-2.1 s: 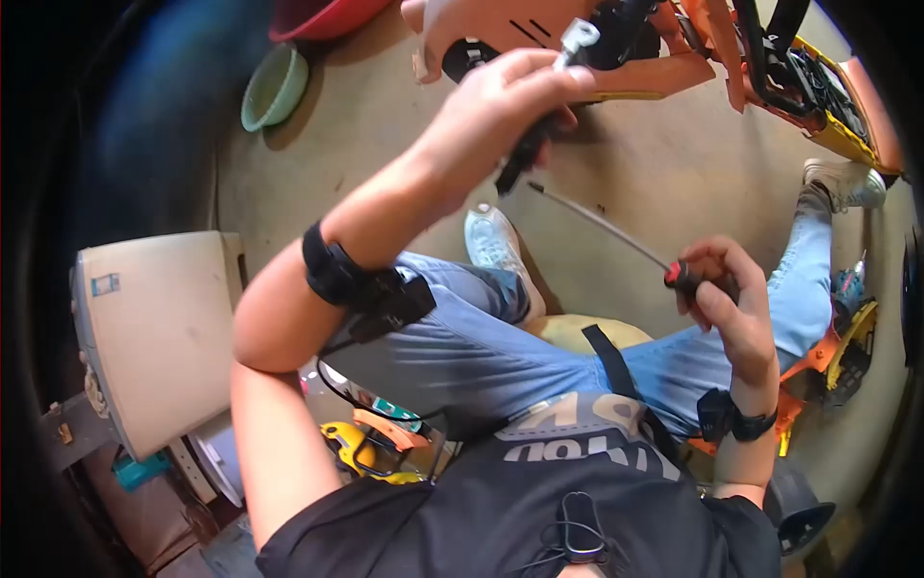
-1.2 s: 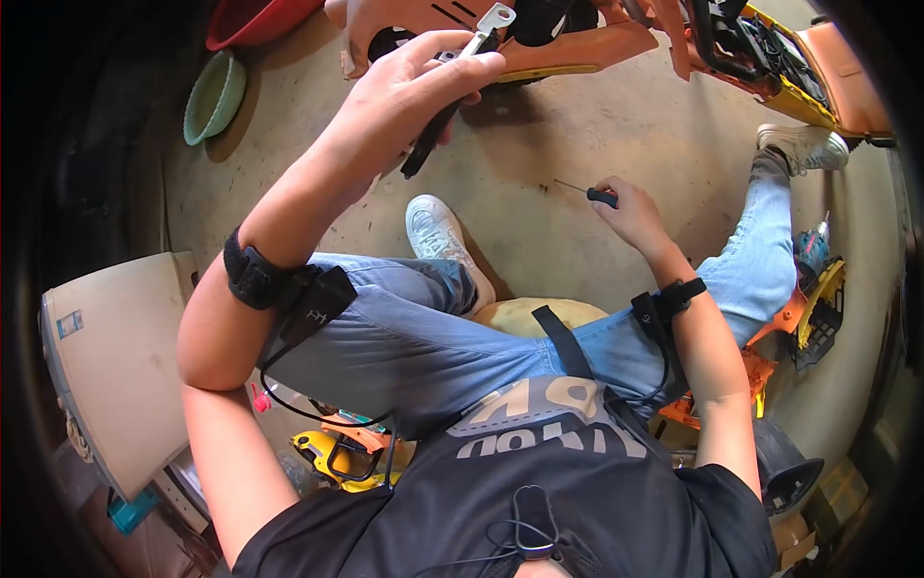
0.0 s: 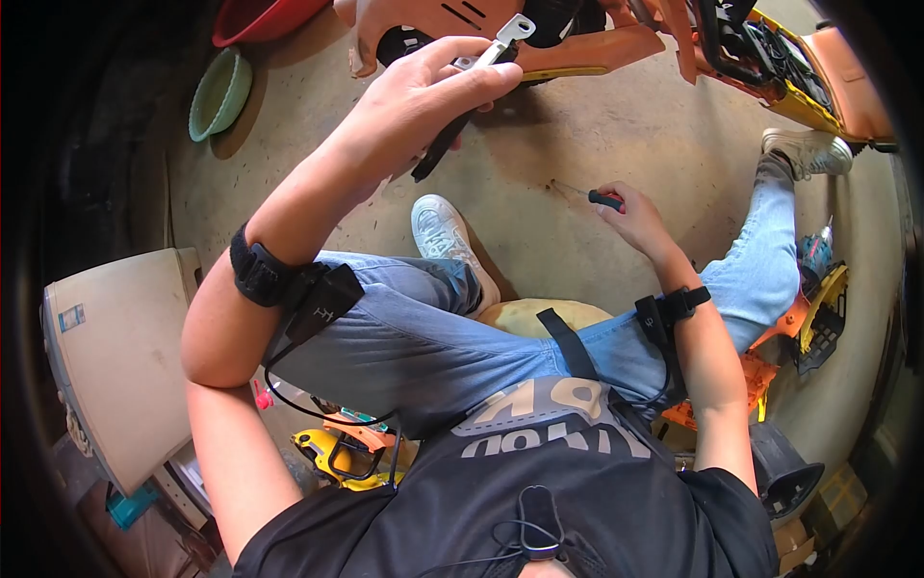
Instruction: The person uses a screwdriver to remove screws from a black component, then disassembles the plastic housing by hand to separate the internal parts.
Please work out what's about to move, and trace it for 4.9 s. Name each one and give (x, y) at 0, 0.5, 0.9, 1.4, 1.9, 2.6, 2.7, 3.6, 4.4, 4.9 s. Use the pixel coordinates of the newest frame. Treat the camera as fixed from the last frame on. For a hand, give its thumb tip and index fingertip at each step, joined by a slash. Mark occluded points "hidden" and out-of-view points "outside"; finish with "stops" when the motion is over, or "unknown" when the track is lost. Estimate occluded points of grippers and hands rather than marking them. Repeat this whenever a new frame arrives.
red and black screwdriver: (593, 197) (593, 197) (596, 198) (600, 186) (659, 176) (665, 184) (666, 185) (665, 198) (712, 192) (711, 186)
black component with metal bracket: (461, 118) (462, 120) (462, 122) (456, 112) (444, 109) (459, 110) (459, 110) (458, 107) (451, 75) (457, 71)
right hand: (600, 209)/(602, 193) (600, 210)/(601, 194) (602, 208)/(603, 195) (612, 199)/(611, 185) (719, 215)/(687, 183) unknown

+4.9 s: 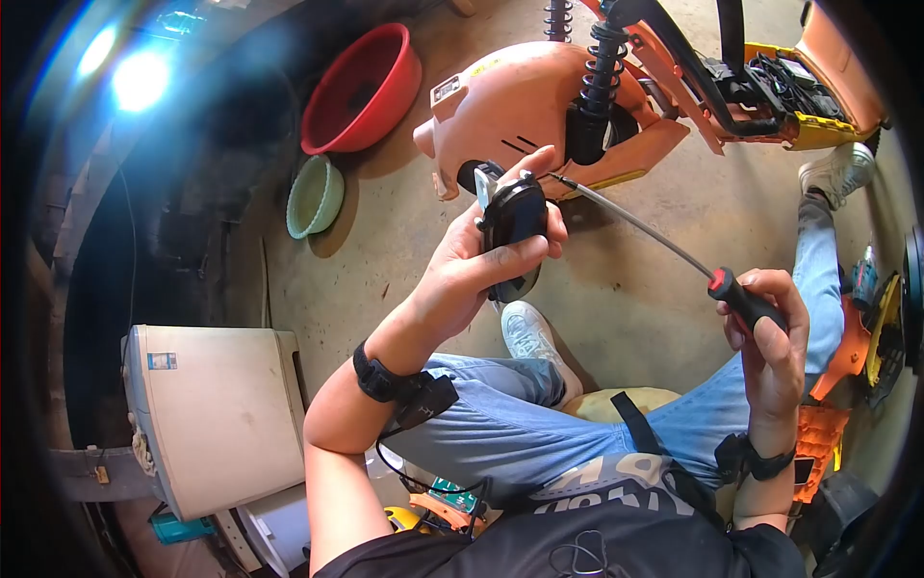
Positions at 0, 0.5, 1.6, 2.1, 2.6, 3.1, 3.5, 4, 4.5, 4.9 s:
red and black screwdriver: (707, 275) (704, 275) (695, 266) (700, 268) (705, 272) (701, 278) (691, 291) (705, 299) (719, 298) (713, 301)
black component with metal bracket: (513, 236) (521, 238) (529, 235) (542, 248) (551, 256) (542, 259) (532, 278) (519, 289) stops
left hand: (547, 243)/(539, 156) (564, 255)/(554, 158) (576, 272)/(549, 160) (575, 285)/(562, 166) (572, 300)/(565, 170) (551, 313)/(561, 185) (541, 318)/(542, 193) (535, 328)/(548, 226) (540, 335)/(559, 236) (535, 334)/(554, 240)
right hand: (766, 327)/(746, 280) (763, 326)/(743, 279) (780, 289)/(754, 252) (777, 282)/(749, 254) (777, 294)/(752, 258) (773, 306)/(757, 268) (757, 319)/(742, 280) (774, 342)/(765, 283) (786, 348)/(774, 280) (757, 358)/(765, 274)

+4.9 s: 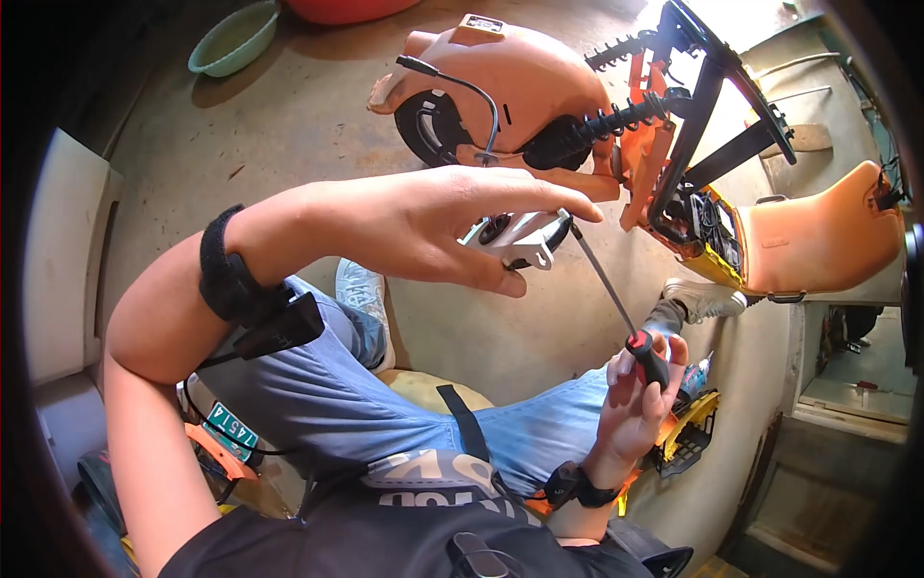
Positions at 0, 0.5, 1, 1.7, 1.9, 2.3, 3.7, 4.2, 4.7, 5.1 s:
red and black screwdriver: (632, 332) (630, 327) (632, 327) (624, 332) (623, 329) (622, 330) (616, 336) (608, 346) (632, 333) (685, 315)
black component with metal bracket: (523, 240) (517, 235) (518, 239) (520, 252) (515, 244) (513, 244) (513, 245) (513, 251) (527, 228) (512, 195)
left hand: (512, 290)/(598, 217) (508, 284)/(591, 209) (504, 287)/(590, 215) (498, 300)/(581, 233) (500, 291)/(583, 222) (495, 290)/(574, 221) (499, 294)/(580, 216) (490, 301)/(576, 228) (523, 284)/(579, 190) (532, 245)/(560, 155)
right hand: (668, 386)/(675, 331) (695, 382)/(677, 339) (696, 385)/(680, 338) (672, 387)/(650, 342) (691, 375)/(669, 337) (671, 376)/(664, 334) (664, 389)/(638, 348) (645, 397)/(614, 354) (681, 387)/(648, 347) (733, 384)/(708, 335)

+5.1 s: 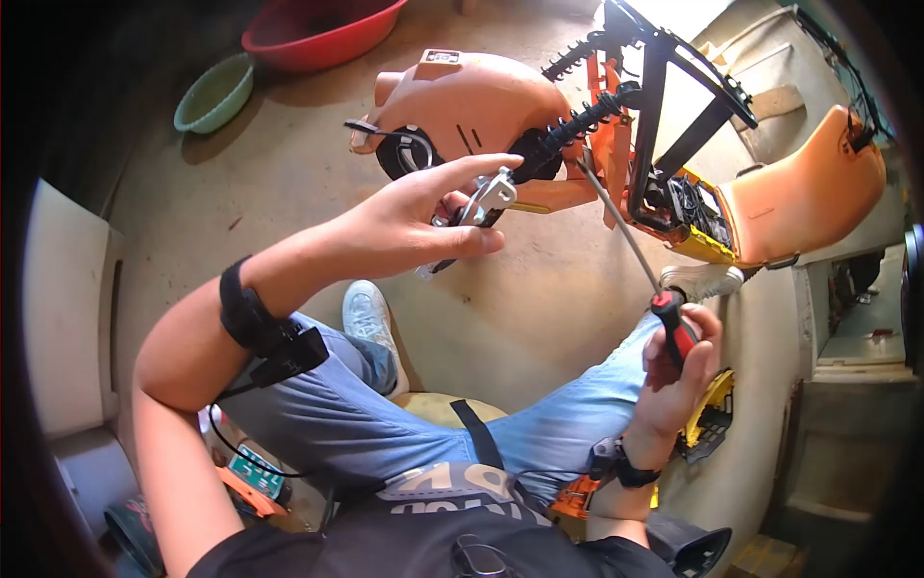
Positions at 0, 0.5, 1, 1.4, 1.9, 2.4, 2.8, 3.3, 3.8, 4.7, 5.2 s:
red and black screwdriver: (658, 292) (457, 566) (413, 553) (400, 546) (407, 542) (430, 512) (452, 472) (520, 357) (572, 374) (505, 296) (501, 297)
black component with metal bracket: (476, 211) (478, 237) (482, 245) (485, 248) (484, 250) (482, 249) (488, 240) (491, 213) (486, 189) stops
left hand: (499, 251)/(515, 169) (485, 274)/(519, 195) (491, 287)/(524, 204) (490, 297)/(528, 217) (493, 291)/(524, 212) (492, 297)/(530, 214) (493, 285)/(524, 208) (495, 256)/(520, 185) (493, 223)/(509, 166) (511, 216)/(508, 159) (508, 213)/(500, 161)
right hand: (715, 346)/(687, 307) (525, 537)/(570, 506) (565, 509)/(593, 490) (542, 530)/(560, 516) (535, 485)/(543, 450) (514, 479)/outside (502, 488)/(572, 552) (544, 406)/(635, 434) (609, 383)/(622, 358) (509, 300)/(514, 296) (506, 303)/(511, 296)

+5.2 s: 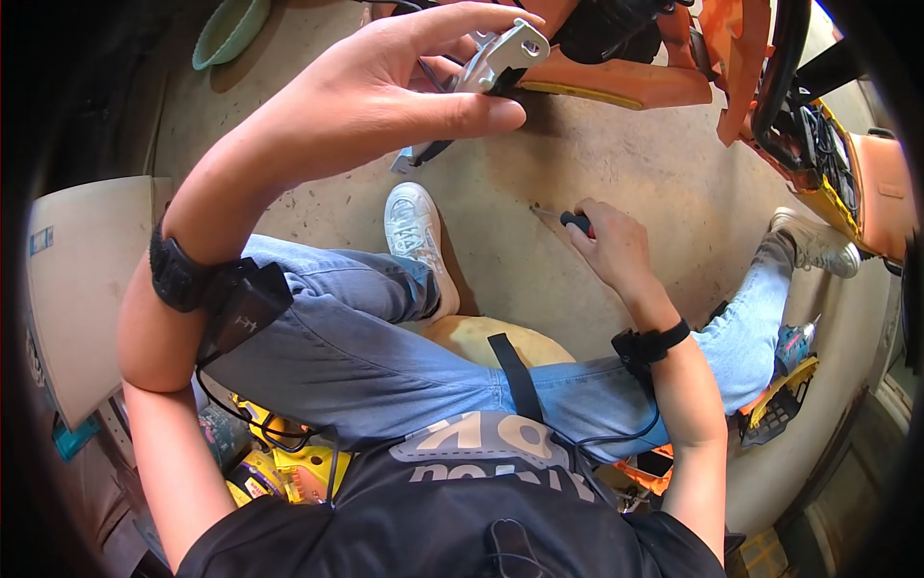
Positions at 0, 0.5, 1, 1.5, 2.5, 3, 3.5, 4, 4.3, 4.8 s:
red and black screwdriver: (569, 218) (641, 216) (703, 344) (695, 350) (694, 344) (709, 372) (700, 373) (694, 372) (684, 369) (752, 360)
black component with metal bracket: (484, 78) (401, 81) (383, 187) (378, 211) (390, 156) (378, 113) (387, 121) (388, 134) (402, 153) (360, 167)
left hand: (530, 121)/(528, 20) (484, 75)/(488, 16) (455, 166)/(495, 96) (448, 204)/(485, 110) (476, 189)/(496, 90) (437, 236)/(482, 119) (434, 243)/(479, 142) (424, 254)/(479, 161) (423, 258)/(481, 189) (391, 213)/(500, 57)
right hand: (574, 227)/(583, 218) (688, 257)/(690, 239) (742, 431)/(742, 374) (725, 441)/(733, 386) (720, 440)/(730, 387) (739, 469)/(754, 405) (729, 469)/(747, 406) (718, 466)/(744, 405) (720, 452)/(733, 396) (771, 492)/(773, 394)

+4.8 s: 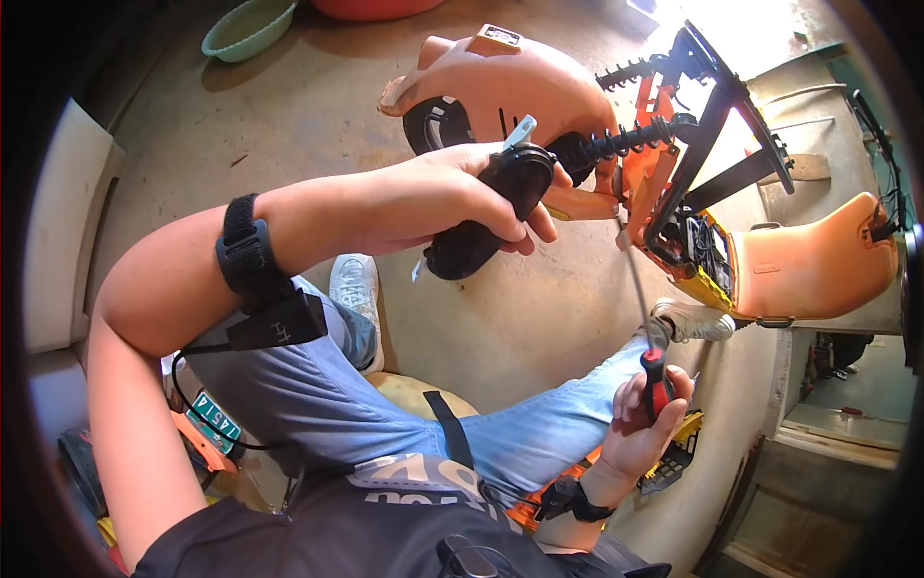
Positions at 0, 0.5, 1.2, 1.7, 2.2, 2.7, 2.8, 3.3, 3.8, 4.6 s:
red and black screwdriver: (650, 347) (627, 344) (613, 336) (611, 334) (615, 343) (626, 349) (626, 350) (628, 339) (624, 333) (611, 337)
black component with metal bracket: (491, 211) (503, 188) (520, 185) (525, 187) (563, 200) (574, 241) (571, 236) (571, 236) (569, 236) (574, 258)
left hand: (527, 235)/(564, 188) (534, 201)/(568, 159) (555, 227)/(579, 150) (558, 231)/(581, 152) (577, 233)/(644, 112) (580, 244)/(654, 173) (579, 247)/(648, 170) (587, 252)/(643, 159) (583, 250)/(639, 157) (584, 270)/(648, 187)
right hand: (687, 411)/(667, 368) (659, 408)/(646, 370) (649, 399)/(638, 361) (650, 401)/(635, 361) (664, 417)/(644, 362) (695, 404)/(668, 345) (686, 413)/(672, 347) (702, 400)/(674, 346) (695, 387)/(672, 341) (683, 384)/(652, 342)

